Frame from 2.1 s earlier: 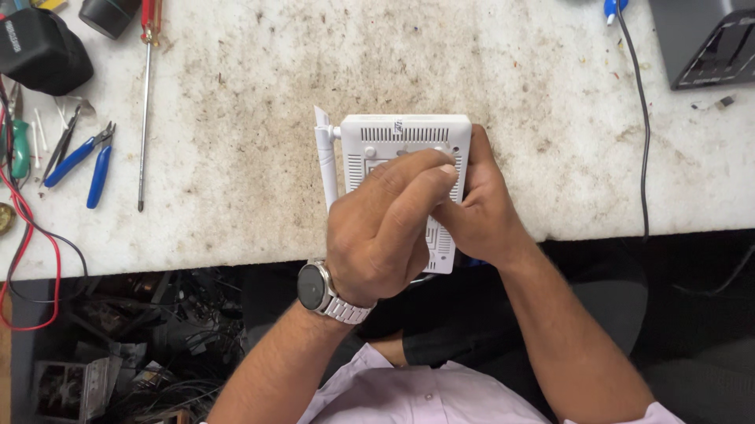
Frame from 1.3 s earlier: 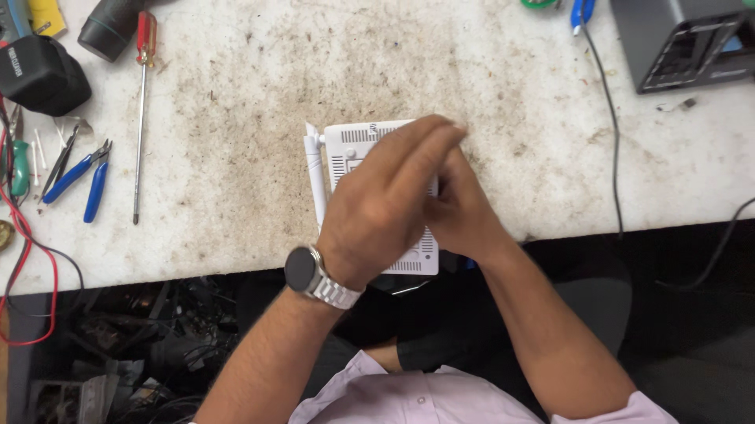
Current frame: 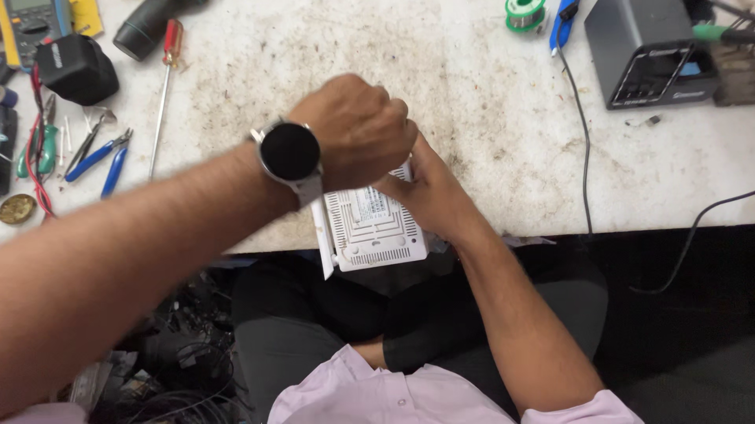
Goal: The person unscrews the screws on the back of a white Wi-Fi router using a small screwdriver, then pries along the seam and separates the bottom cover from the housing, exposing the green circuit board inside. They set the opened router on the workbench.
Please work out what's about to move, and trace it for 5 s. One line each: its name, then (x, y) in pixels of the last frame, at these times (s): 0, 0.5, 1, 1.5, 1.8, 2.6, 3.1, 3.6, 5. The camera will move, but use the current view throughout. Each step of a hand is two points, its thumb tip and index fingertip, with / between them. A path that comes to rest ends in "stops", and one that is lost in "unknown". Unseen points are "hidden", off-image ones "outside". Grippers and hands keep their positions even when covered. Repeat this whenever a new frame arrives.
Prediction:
left hand: (390, 133)/(361, 129) (373, 170)/(357, 152) (336, 167)/(318, 139) (377, 162)/(348, 162) (379, 186)/(345, 167) (369, 174)/(351, 146) (364, 153)/(338, 168) (384, 145)/(393, 124) (372, 177)/(379, 158)
right hand: (368, 178)/(379, 128) (367, 182)/(380, 148) (365, 185)/(376, 154) (364, 192)/(382, 163) (359, 191)/(381, 149) (363, 196)/(384, 167) (360, 189)/(375, 150) (361, 187)/(378, 153) (374, 200)/(386, 156)

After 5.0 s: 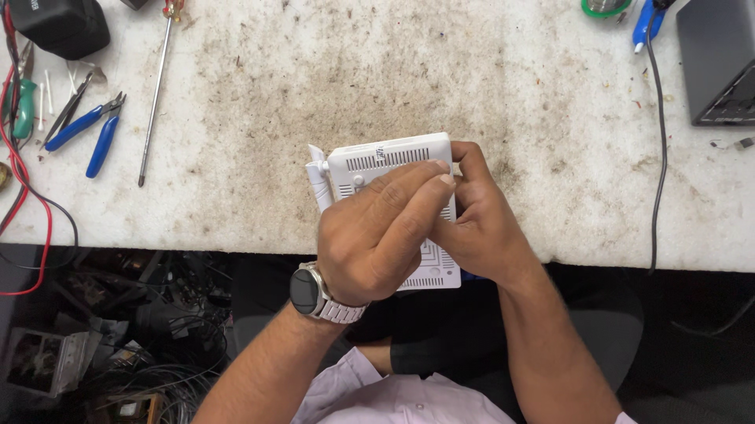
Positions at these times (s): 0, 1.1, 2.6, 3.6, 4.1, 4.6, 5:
white Wi-Fi router: (390, 216) (393, 212) (396, 213) (437, 192) (459, 230) (446, 227) (398, 208)
left hand: (423, 193)/(439, 176) (422, 158)/(455, 118) (441, 124)/(438, 102) (403, 198)/(414, 137) (448, 278)/(426, 155) (431, 267)/(426, 159) (338, 181)/(401, 172)
right hand: (411, 210)/(427, 158) (413, 183)/(427, 145) (410, 185)/(424, 156) (469, 156)/(481, 92) (495, 223)/(477, 113) (473, 232)/(468, 123) (391, 329)/(496, 146)

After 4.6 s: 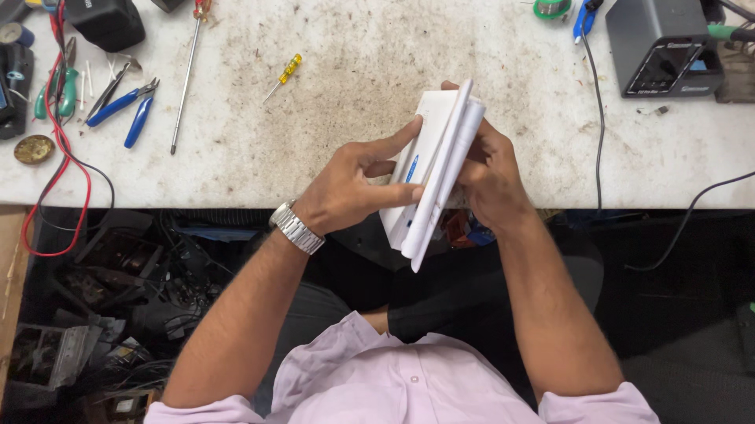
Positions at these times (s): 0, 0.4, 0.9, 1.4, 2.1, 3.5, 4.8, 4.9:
white Wi-Fi router: (433, 172) (394, 155) (411, 188) (439, 183) (438, 191) (393, 162) (373, 195) (373, 197)
left hand: (422, 198)/(415, 122) (345, 138)/(395, 137) (372, 144)/(422, 155) (443, 280)/(422, 120) (430, 271)/(425, 132) (331, 199)/(324, 149) (375, 195)/(361, 152) (376, 200)/(361, 159)
right hand: (453, 169)/(447, 93) (391, 249)/(466, 92) (398, 270)/(408, 158) (427, 259)/(454, 120) (415, 261)/(457, 127) (399, 217)/(461, 125) (351, 261)/(390, 151) (348, 263)/(394, 162)

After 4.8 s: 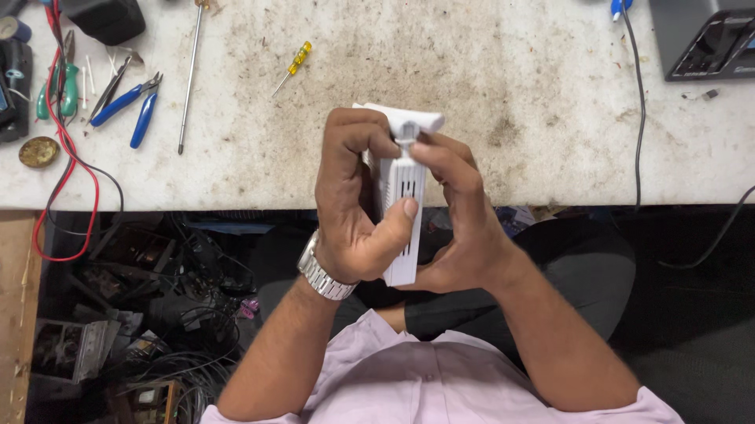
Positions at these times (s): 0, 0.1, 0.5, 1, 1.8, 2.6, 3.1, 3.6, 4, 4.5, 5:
white Wi-Fi router: (401, 200) (400, 202) (405, 203) (421, 186) (458, 133) (460, 127) (470, 112) (471, 113) (461, 120) (459, 119) (462, 126)
small yellow screwdriver: (294, 67) (294, 67) (294, 67) (294, 67) (294, 67) (294, 67) (362, 101) (439, 148) (475, 142) (470, 146) (436, 176)
left hand: (403, 201)/(387, 153) (404, 206)/(387, 160) (405, 203)/(392, 164) (426, 183)/(418, 128) (425, 190)/(418, 130) (343, 71)/(334, 69) (362, 97)/(352, 81) (426, 177)/(432, 145) (462, 177)/(472, 133) (462, 178)/(465, 142) (451, 179)/(445, 173)
right hand: (376, 268)/(422, 153) (373, 270)/(426, 165) (373, 261)/(434, 164) (385, 253)/(458, 138) (457, 184)/(521, 82) (470, 164)/(537, 75) (493, 131)/(530, 64) (490, 134)/(531, 65) (479, 149)/(526, 78) (475, 156)/(532, 81) (467, 166)/(531, 81)

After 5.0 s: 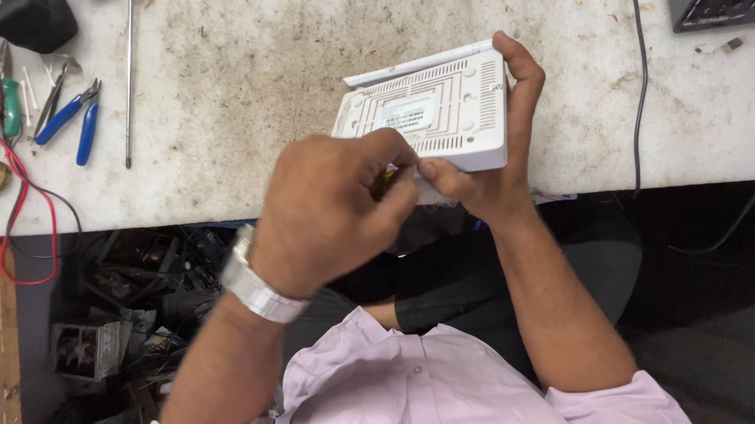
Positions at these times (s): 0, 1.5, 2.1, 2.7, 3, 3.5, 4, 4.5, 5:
white Wi-Fi router: (420, 113) (419, 112) (424, 118) (435, 111) (459, 113) (444, 108) (445, 114) (487, 108) (492, 111)
small yellow screwdriver: (387, 178) (458, 165) (377, 162) (301, 159) (350, 177) (400, 174) (402, 178) (404, 181) (408, 185)
left hand: (405, 180)/(399, 172) (453, 197)/(448, 162) (450, 195)/(446, 190) (308, 164)/(314, 136) (357, 183)/(359, 150) (412, 183)/(403, 150) (362, 194)/(343, 170) (394, 213)/(391, 177) (399, 222)/(394, 183)
right hand: (425, 162)/(502, 48) (410, 157)/(508, 55) (411, 179)/(509, 57) (447, 150)/(514, 37) (536, 93)/(462, 51) (461, 139)/(427, 91) (461, 147)/(432, 91) (570, 116)/(508, 123) (555, 139)/(502, 140)

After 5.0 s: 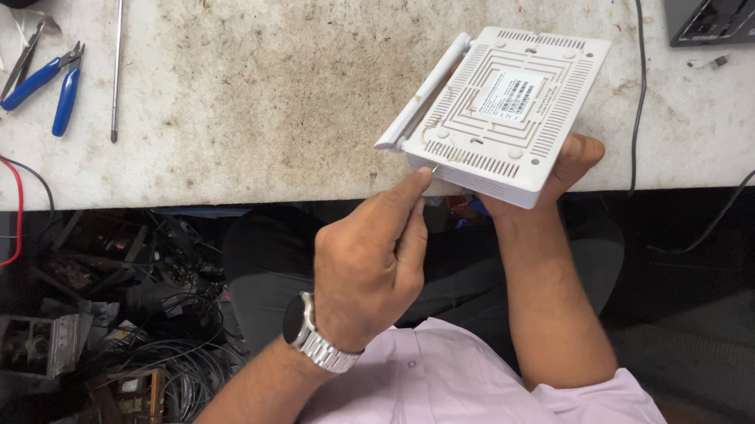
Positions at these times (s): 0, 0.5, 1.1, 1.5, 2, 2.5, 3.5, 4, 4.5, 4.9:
white Wi-Fi router: (505, 108) (503, 102) (497, 128) (497, 125) (513, 117) (507, 119) (492, 114) (463, 129) (438, 144) (432, 147)
small yellow screwdriver: (432, 173) (431, 183) (429, 194) (428, 202) (436, 129) (423, 121) (331, 126) (379, 141) (364, 118) (358, 123)
left hand: (418, 211)/(420, 170) (429, 196)/(439, 138) (431, 220)/(426, 211) (414, 243)/(428, 220) (463, 186)/(452, 127) (461, 178)/(438, 125) (382, 142)/(361, 90) (430, 226)/(400, 87) (432, 210)/(391, 96) (423, 194)/(385, 98)
right hand: (563, 139)/(513, 137) (569, 124)/(513, 112) (487, 164)/(507, 116) (493, 170)/(517, 128) (450, 146)/(506, 105) (564, 150)/(514, 105) (511, 166)/(480, 114) (410, 216)/(411, 145) (400, 224)/(407, 116) (402, 228)/(397, 137)

